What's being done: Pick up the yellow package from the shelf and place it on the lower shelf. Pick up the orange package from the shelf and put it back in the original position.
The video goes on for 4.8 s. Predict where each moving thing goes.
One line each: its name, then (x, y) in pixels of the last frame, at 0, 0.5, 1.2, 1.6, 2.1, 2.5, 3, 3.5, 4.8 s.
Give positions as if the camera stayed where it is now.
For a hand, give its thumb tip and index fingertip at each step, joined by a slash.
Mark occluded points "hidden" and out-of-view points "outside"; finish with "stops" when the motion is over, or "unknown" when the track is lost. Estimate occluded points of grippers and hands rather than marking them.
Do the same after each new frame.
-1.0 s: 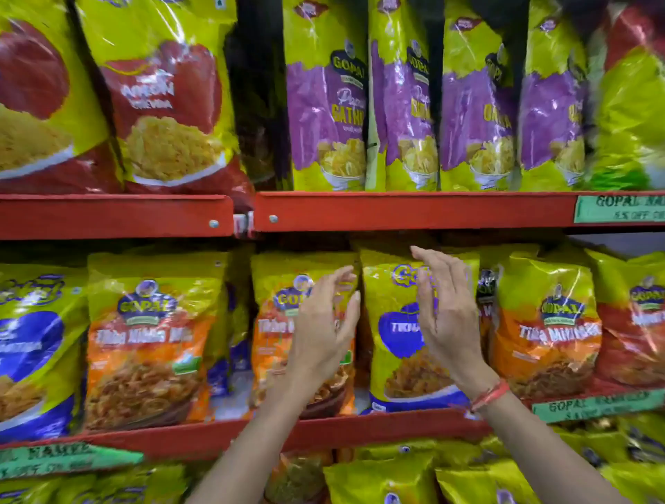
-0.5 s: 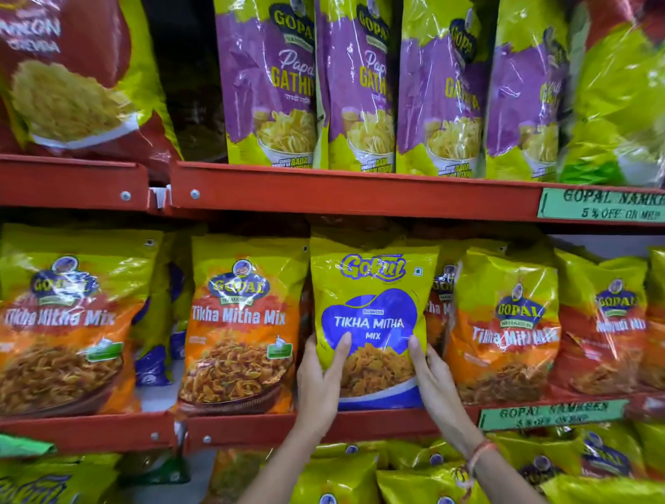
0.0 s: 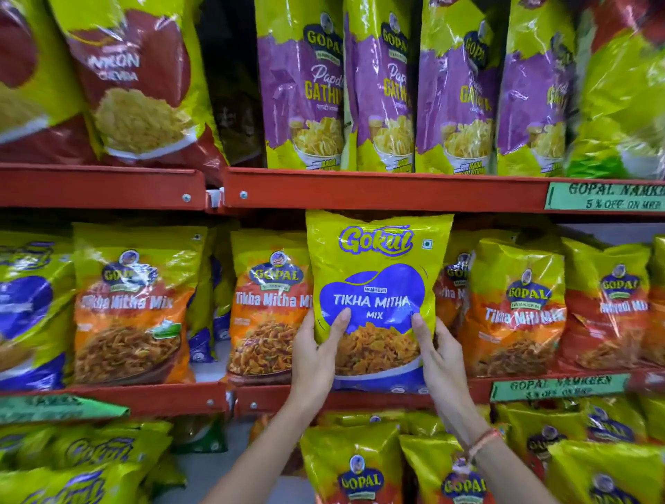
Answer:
yellow and blue Gokul Tikha Mitha Mix packet: (374, 301) (239, 450) outside outside stops
orange Gopal Tikha Mitha Mix packet: (135, 307) (135, 307) (135, 307) (135, 307) (133, 304) (148, 297) (152, 341) (313, 316) (381, 303)
left hand: (348, 313)/(344, 302) (209, 479)/(209, 459) outside (173, 461)/(190, 453) (99, 340)/(91, 328) (104, 344)/(97, 316) (78, 408)/(107, 374) (263, 371)/(261, 341) (236, 458)/(242, 456)
right hand: (415, 316)/(404, 305) (287, 466)/(286, 462) outside (205, 421)/(200, 414) (118, 338)/(169, 322) (136, 361)/(165, 327) (158, 414)/(188, 374) (330, 388)/(339, 349) (292, 462)/(286, 454)

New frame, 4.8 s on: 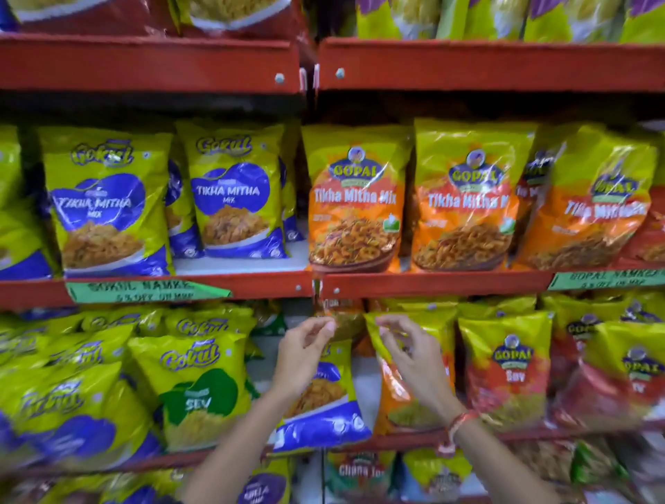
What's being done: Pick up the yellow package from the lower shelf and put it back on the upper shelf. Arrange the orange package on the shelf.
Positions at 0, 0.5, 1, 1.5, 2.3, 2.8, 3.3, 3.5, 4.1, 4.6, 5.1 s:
yellow and blue Gokul Tikha Mitha Mix packet: (322, 395) (315, 400) (314, 398) (299, 404) (233, 200) (228, 211) (234, 212) (243, 210) (227, 208) (219, 212) (219, 212)
orange Gopal Tikha Mitha Mix packet: (468, 197) (468, 197) (468, 197) (468, 197) (468, 197) (468, 197) (468, 197) (468, 197) (468, 197) (456, 209) (462, 213)
left hand: (335, 328)/(340, 327) (298, 377)/(276, 401) (293, 386)/(292, 398) (259, 403)/(263, 398) (179, 203)/(182, 199) (141, 157)/(131, 143) (159, 150)/(128, 124) (220, 216)/(198, 179) (240, 216)/(223, 182) (417, 154)/(395, 133) (441, 136)/(414, 143)
right hand: (382, 332)/(375, 327) (323, 378)/(339, 403) (325, 396)/(330, 398) (325, 398)/(321, 417) (250, 200)/(255, 199) (260, 167)/(277, 160) (263, 150)/(288, 132) (238, 212)/(257, 177) (276, 225)/(295, 187) (517, 151)/(538, 128) (547, 140)/(534, 148)

